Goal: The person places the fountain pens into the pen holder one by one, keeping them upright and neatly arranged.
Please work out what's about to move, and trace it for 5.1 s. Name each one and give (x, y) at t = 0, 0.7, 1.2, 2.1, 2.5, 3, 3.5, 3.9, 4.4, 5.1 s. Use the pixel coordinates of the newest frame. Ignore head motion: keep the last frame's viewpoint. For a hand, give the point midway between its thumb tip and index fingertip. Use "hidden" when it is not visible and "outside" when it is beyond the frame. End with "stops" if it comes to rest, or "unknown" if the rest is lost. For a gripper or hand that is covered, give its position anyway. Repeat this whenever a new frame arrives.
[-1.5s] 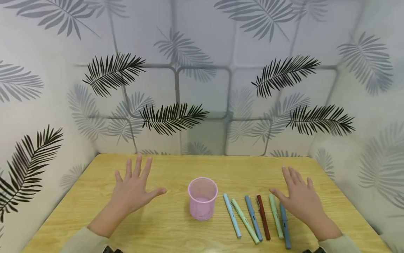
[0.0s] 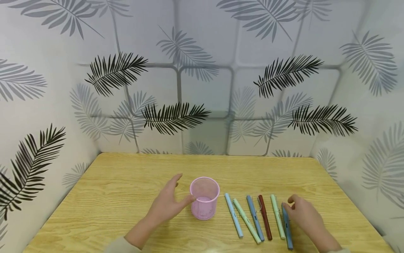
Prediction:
dark blue fountain pen: (287, 226) (287, 226) (288, 227) (291, 226) (292, 224) (291, 220) (286, 214) (280, 205) (268, 195) (254, 186)
left hand: (190, 180) (198, 183) (201, 185) (204, 183) stops
right hand: (280, 198) (281, 206) (280, 208) (280, 207) (282, 204) (282, 199) (277, 193) (273, 184) (263, 176) (252, 170)

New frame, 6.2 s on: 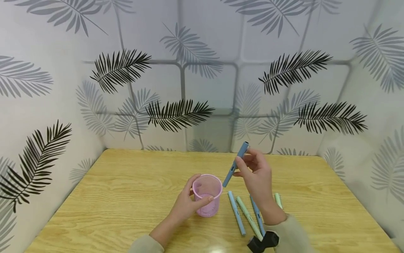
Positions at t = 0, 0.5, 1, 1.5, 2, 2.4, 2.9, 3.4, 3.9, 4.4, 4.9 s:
dark blue fountain pen: (235, 164) (222, 166) (216, 173) (216, 182) (201, 193) stops
right hand: (237, 153) (225, 155) (219, 161) (218, 166) (219, 171) (222, 173) (230, 174) (238, 174) (246, 175) (253, 177) (260, 180)

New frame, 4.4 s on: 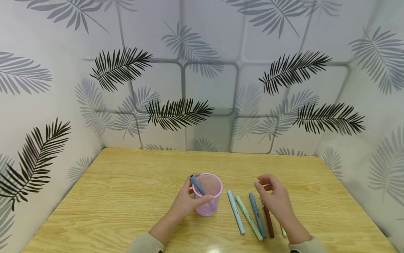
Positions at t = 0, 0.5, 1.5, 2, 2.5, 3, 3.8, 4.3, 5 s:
light green fountain pen: (283, 231) (283, 231) (283, 231) (283, 231) (283, 231) (280, 214) (278, 213) (274, 207) (261, 201)
right hand: (252, 177) (259, 179) (271, 184) (273, 191) (273, 197) (272, 200) (270, 199) (266, 193) (255, 187)

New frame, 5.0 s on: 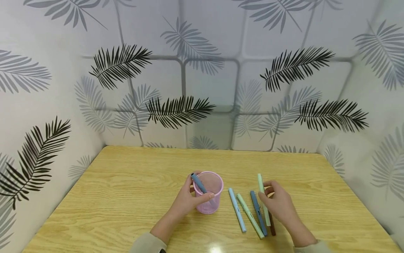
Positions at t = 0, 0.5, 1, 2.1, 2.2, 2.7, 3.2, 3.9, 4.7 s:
light green fountain pen: (264, 200) (255, 195) (246, 187) (233, 171) (231, 170) (224, 167) (218, 171) (219, 175) (214, 185)
right hand: (257, 184) (249, 180) (243, 175) (231, 162) (230, 162) (224, 158) (218, 162) (219, 166) (222, 169)

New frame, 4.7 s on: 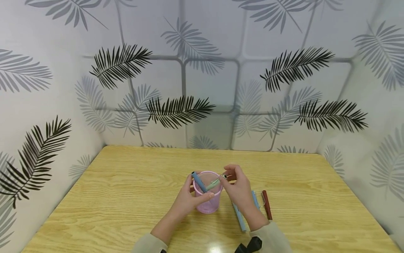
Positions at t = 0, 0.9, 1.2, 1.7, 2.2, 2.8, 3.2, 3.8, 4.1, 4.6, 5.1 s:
right hand: (221, 169) (232, 170) (236, 171) (243, 171) (252, 174) (259, 182) (261, 185) (260, 194) stops

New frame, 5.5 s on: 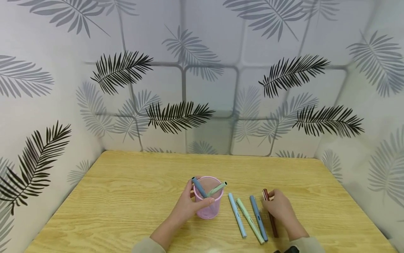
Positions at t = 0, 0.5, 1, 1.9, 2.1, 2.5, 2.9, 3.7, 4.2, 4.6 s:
dark red fountain pen: (271, 214) (271, 202) (265, 191) (249, 180) (247, 176) (239, 172) (230, 171) (217, 180) (218, 193) (217, 195)
right hand: (262, 194) (265, 182) (262, 173) (249, 164) (246, 162) (239, 159) (231, 157) (218, 169) (217, 179) (219, 181)

